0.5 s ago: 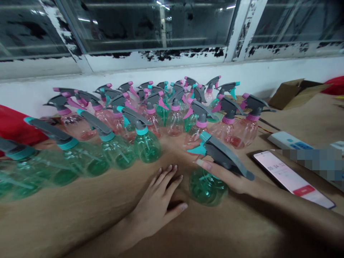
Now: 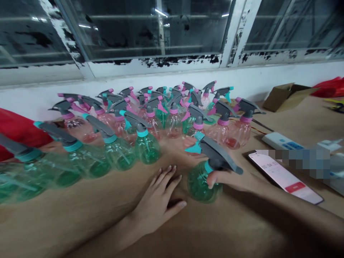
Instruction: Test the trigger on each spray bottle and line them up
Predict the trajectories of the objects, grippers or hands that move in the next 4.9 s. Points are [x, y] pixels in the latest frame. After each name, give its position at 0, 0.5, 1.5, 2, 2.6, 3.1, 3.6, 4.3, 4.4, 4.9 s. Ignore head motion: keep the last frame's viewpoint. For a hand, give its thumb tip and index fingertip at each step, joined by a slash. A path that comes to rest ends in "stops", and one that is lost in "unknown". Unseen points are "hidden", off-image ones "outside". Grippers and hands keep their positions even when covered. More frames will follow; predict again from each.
green spray bottle: [207, 173] [209, 175] [171, 140] [172, 136] stops
pink spray bottle: [196, 130] [196, 130] [196, 130] [194, 134] [197, 132] [210, 159] [216, 180] [209, 173] [205, 171] [202, 169]
left hand: [184, 203]/[181, 178] [185, 203]/[181, 178] [176, 196]/[175, 181] [175, 196]/[176, 179] [180, 186]/[183, 176] [208, 179]/[195, 151] [218, 199]/[204, 165] [185, 204]/[183, 171] [184, 205]/[182, 174] [186, 206]/[185, 178]
right hand: [199, 177]/[195, 161] [210, 192]/[212, 165] [170, 146]/[177, 131] [188, 145]/[187, 139] [195, 137]/[201, 124] [207, 169]/[212, 146] [205, 174]/[196, 150] [195, 156]/[188, 151] [192, 155]/[186, 151] [192, 157]/[188, 159]

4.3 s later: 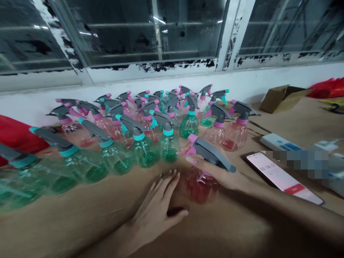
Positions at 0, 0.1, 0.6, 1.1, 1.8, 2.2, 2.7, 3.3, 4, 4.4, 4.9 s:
left hand: [183, 208]/[181, 174] [181, 210]/[179, 177] [184, 210]/[182, 181] stops
right hand: [189, 159]/[183, 155] [187, 158]/[181, 154] [187, 160]/[183, 162] [187, 161]/[181, 158] [188, 162]/[182, 156] [187, 162]/[181, 157] [188, 163]/[181, 157] [189, 159]/[189, 163] [191, 163]/[185, 159] [192, 162]/[185, 157] [190, 161]/[184, 155]

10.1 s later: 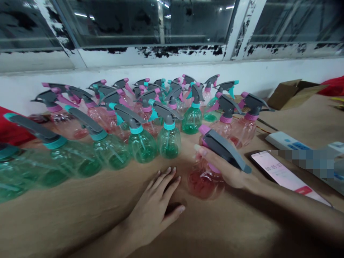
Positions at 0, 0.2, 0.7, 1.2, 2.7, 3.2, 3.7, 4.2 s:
pink spray bottle: hidden [208, 172] [208, 173] hidden [195, 128] stops
pink spray bottle: [223, 127] [223, 127] [223, 127] [223, 127] [223, 127] [223, 127] [222, 125] [233, 170]
left hand: [183, 207]/[181, 179] [183, 206]/[181, 179] [183, 208]/[180, 180] [183, 207]/[180, 179] [181, 205]/[181, 179] [178, 204]/[180, 177] [176, 201]/[180, 176] [221, 200]/[210, 161]

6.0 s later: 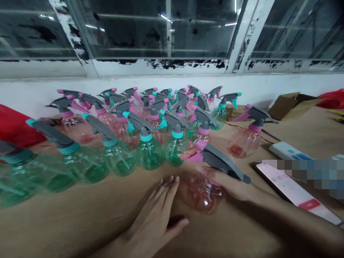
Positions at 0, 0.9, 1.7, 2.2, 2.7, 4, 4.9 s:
left hand: [183, 219]/[180, 181] [184, 218]/[183, 183] [186, 220]/[184, 189] stops

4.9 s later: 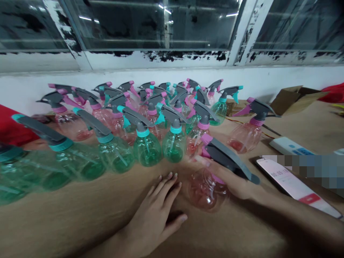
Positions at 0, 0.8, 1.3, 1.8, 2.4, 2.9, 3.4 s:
right hand: [199, 163]/[194, 165] [199, 165]/[188, 157] [199, 164]/[188, 157] [199, 165]/[188, 157] [201, 163]/[198, 166] [201, 165]/[189, 157] [200, 165]/[191, 162]

